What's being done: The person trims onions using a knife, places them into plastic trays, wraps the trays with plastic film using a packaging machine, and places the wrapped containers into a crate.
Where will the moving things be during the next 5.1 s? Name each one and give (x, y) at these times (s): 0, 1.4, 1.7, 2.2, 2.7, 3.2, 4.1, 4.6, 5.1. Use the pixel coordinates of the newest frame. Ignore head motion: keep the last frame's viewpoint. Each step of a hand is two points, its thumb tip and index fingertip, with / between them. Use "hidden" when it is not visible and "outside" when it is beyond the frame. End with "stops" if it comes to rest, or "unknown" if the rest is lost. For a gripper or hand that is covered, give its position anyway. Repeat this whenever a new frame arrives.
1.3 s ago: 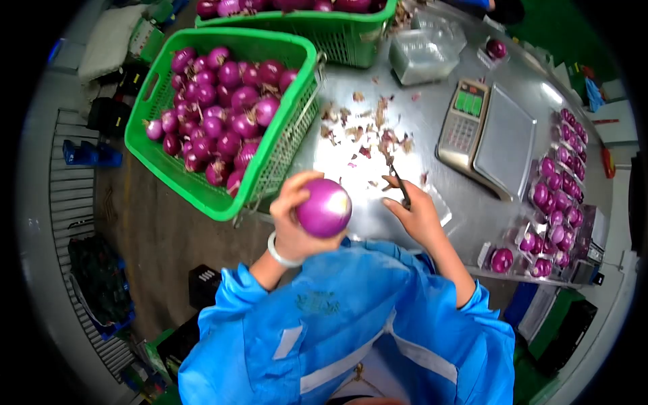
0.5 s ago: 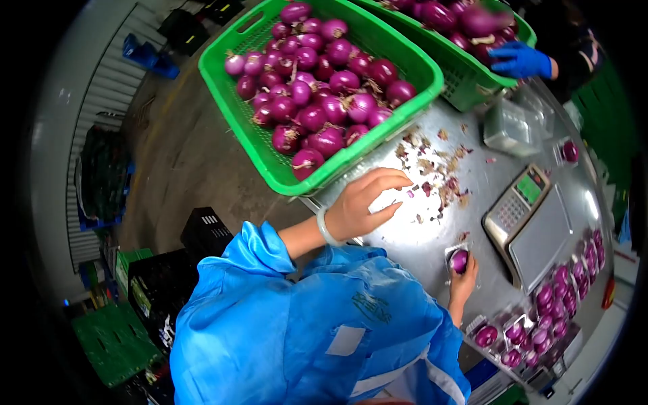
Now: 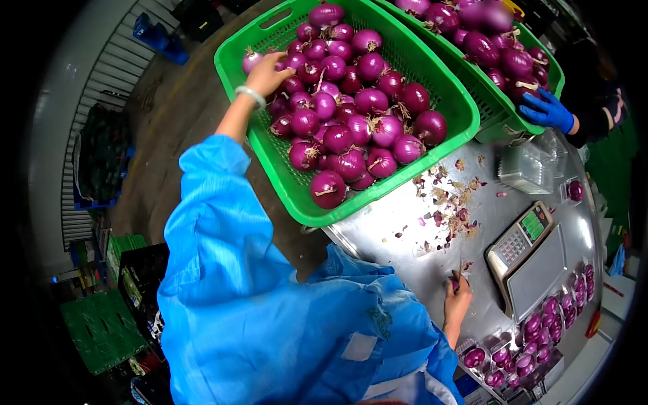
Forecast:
curved knife: (460, 275) (434, 289) (434, 293) (429, 307) (445, 295) (467, 306) (456, 304) (460, 324) (474, 329)
red onion: (277, 67) (429, 288) (424, 298) (414, 300) (417, 287) (427, 292) (444, 303) (454, 316) (462, 312)
left hand: (291, 71)/(286, 59) (426, 300)/(439, 252) (420, 313)/(436, 266) (402, 307)/(427, 262) (403, 292)/(423, 252) (418, 282)/(438, 264) (431, 313)/(454, 290) (439, 247)/(434, 249) (450, 283)/(454, 272)
right hand: (450, 283)/(455, 273) (450, 295)/(459, 274) (444, 296)/(453, 277) (446, 303)/(455, 288) (431, 298)/(446, 281) (461, 300)/(473, 294) (440, 315)/(447, 280) (451, 320)/(458, 310) (462, 325)/(472, 325)

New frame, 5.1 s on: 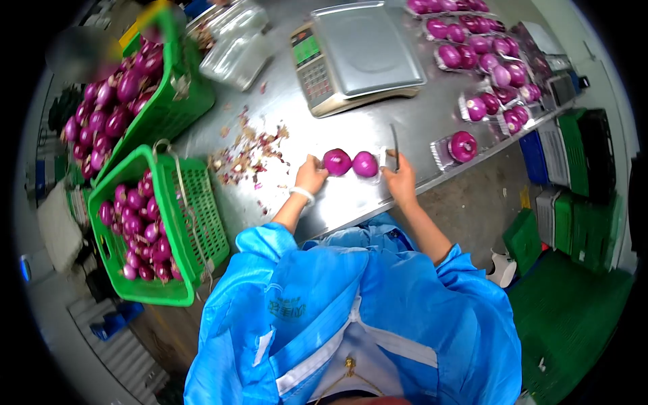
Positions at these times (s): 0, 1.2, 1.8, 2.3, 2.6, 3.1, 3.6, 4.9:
curved knife: (396, 152) (481, 141) (443, 134) (387, 175) (393, 162) (362, 161) (297, 192) (203, 228)
red onion: (336, 162) (437, 25) (433, 28) (433, 28) (433, 28) hidden hidden hidden
red onion: (364, 164) (457, 30) (455, 31) (455, 31) (455, 31) hidden hidden hidden
clear plastic tray: (352, 165) (448, 28) (444, 30) (444, 30) (444, 30) hidden hidden hidden
clear plastic tray: (234, 59) (234, 59) (234, 58) (241, 54) (298, 47) (340, 163) stops
dark red onion: hidden hidden hidden hidden hidden (140, 262) (160, 244) (169, 282)
left hand: (326, 171)/(317, 163) (458, 37)/(442, 32) (237, 66)/(228, 73) (237, 61)/(234, 59) (262, 80)/(263, 81) (200, 250)/(187, 236) (174, 258)/(162, 234) (196, 265)/(152, 271)
right hand: (382, 167)/(389, 153) (466, 144)/(467, 134) (429, 145)/(427, 136) (379, 182)/(375, 172) (376, 172)/(374, 161) (355, 171)/(357, 157) (299, 209)/(293, 198) (211, 265)/(198, 243)

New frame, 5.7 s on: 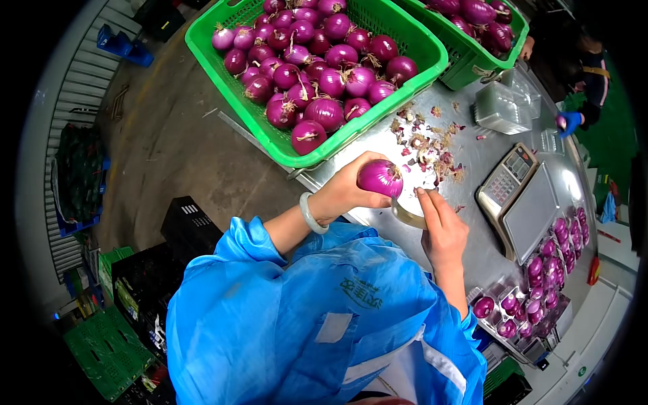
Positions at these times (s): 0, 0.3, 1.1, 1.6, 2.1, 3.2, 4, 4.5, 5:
curved knife: (415, 220) (403, 215) (438, 204) (432, 217) (431, 208) (458, 222) (438, 176) (432, 198) (461, 218)
dark red onion: (380, 180) (380, 188) (375, 178) (391, 192) (387, 192) (446, 222) (445, 229) stops
red onion: hidden hidden hidden hidden hidden hidden (373, 110) (403, 193) (416, 209)
left hand: (390, 203)/(392, 164) (390, 216)/(395, 172) (392, 208)/(391, 155) (389, 178)/(408, 181) (400, 201)/(403, 170) (246, 44)/(247, 30) (376, 111)/(395, 96) (418, 216)/(422, 175) (427, 206)/(430, 193)
right hand: (429, 214)/(421, 190) (424, 214)/(414, 186) (430, 211)/(438, 188) (439, 209)/(444, 190) (439, 222)/(445, 193) (448, 230)/(459, 217) (442, 177)/(443, 148) (442, 209)/(445, 180) (430, 226)/(451, 204)

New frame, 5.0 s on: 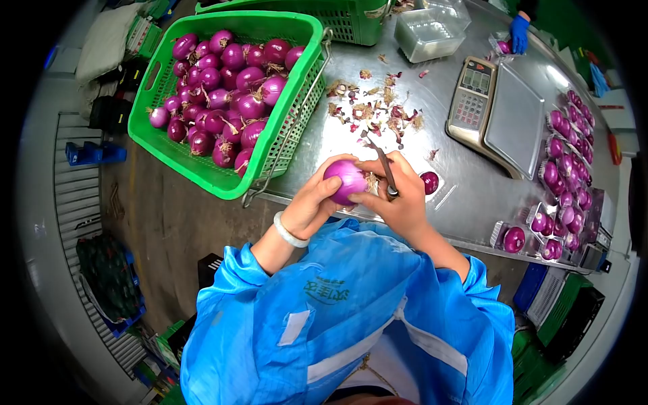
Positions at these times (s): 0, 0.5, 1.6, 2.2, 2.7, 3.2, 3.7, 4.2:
curved knife: (387, 170) (362, 187) (376, 160) (442, 177) (427, 175) (379, 168) (356, 165) (350, 171)
red onion: (345, 182) (338, 180) (327, 169) (418, 180) (413, 172) stops
left hand: (336, 178)/(352, 160) (326, 175)/(343, 162) (347, 188)/(323, 147) (412, 189)/(421, 168) (143, 108)/(157, 116) (209, 87)/(202, 69) (198, 141)/(191, 138) (183, 101)/(174, 94)
right hand: (356, 194)/(364, 162) (384, 188)/(373, 162) (355, 192)/(360, 163) (428, 190)/(436, 178) (420, 190)/(418, 181) (379, 170)/(373, 160) (364, 170)/(355, 160) (361, 175)/(351, 165)

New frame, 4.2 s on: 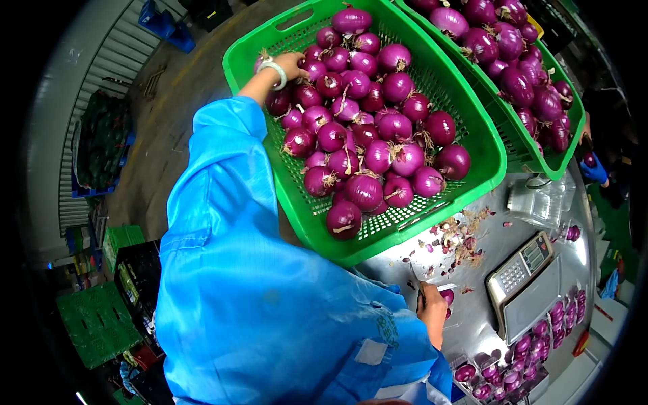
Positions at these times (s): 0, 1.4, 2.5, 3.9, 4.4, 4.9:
curved knife: (418, 287) (438, 284) (432, 326) (478, 348) (430, 333) (462, 329)
red onion: hidden (381, 128) (428, 333) (433, 310) (429, 337) (434, 333)
left hand: (307, 76)/(301, 57) (365, 128)/(388, 108) (425, 343)/(443, 315) (433, 305)/(445, 300) (428, 337)/(442, 316) (422, 351)/(438, 308)
right hand: (423, 295)/(423, 284) (430, 284)/(436, 272) (446, 327)/(455, 314) (469, 338)/(486, 338) (441, 335)/(454, 324) (438, 340)/(441, 323)

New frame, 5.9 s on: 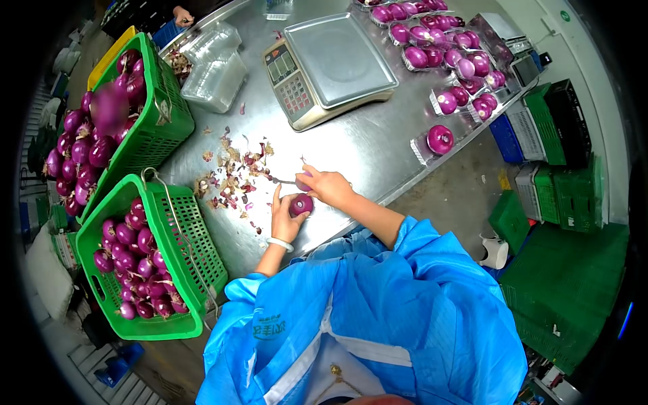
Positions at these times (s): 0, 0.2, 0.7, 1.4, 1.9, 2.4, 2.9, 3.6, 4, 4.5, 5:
curved knife: (289, 182) (300, 183) (327, 185) (353, 184) (412, 142) (303, 210) (254, 234) (209, 241) (209, 238) (212, 229) (216, 222)
clear plastic tray: (309, 201) (312, 207) (314, 209) (324, 201) (380, 163) stops
dark red onion: (316, 199) (316, 199) (324, 202) (336, 198) (389, 162) stops
red onion: (301, 206) (299, 209) (305, 209) (312, 205) (373, 176) stops
red onion: (305, 181) (309, 187) (311, 189) (320, 182) (373, 153) stops
small dark red onion: hidden hidden hidden hidden hidden hidden (140, 318) (159, 283) (150, 286) (143, 286) (154, 280)
left hand: (307, 215)/(297, 197) (306, 217)/(294, 200) (311, 198)/(301, 181) (301, 206)/(295, 196) (316, 214)/(313, 203) (289, 259)/(281, 246) (126, 328)/(122, 320) (159, 296)/(151, 276) (152, 297)/(140, 280) (146, 292)/(136, 282) (156, 289)/(144, 273)
right hand: (310, 198)/(302, 178) (314, 192)/(313, 173) (324, 212)/(325, 192) (353, 199)/(357, 196) (410, 147)/(410, 130) (294, 229)/(285, 217) (247, 246)/(243, 233) (209, 251)/(211, 252) (209, 247)/(211, 248) (214, 245)/(215, 244) (218, 239)/(217, 238)

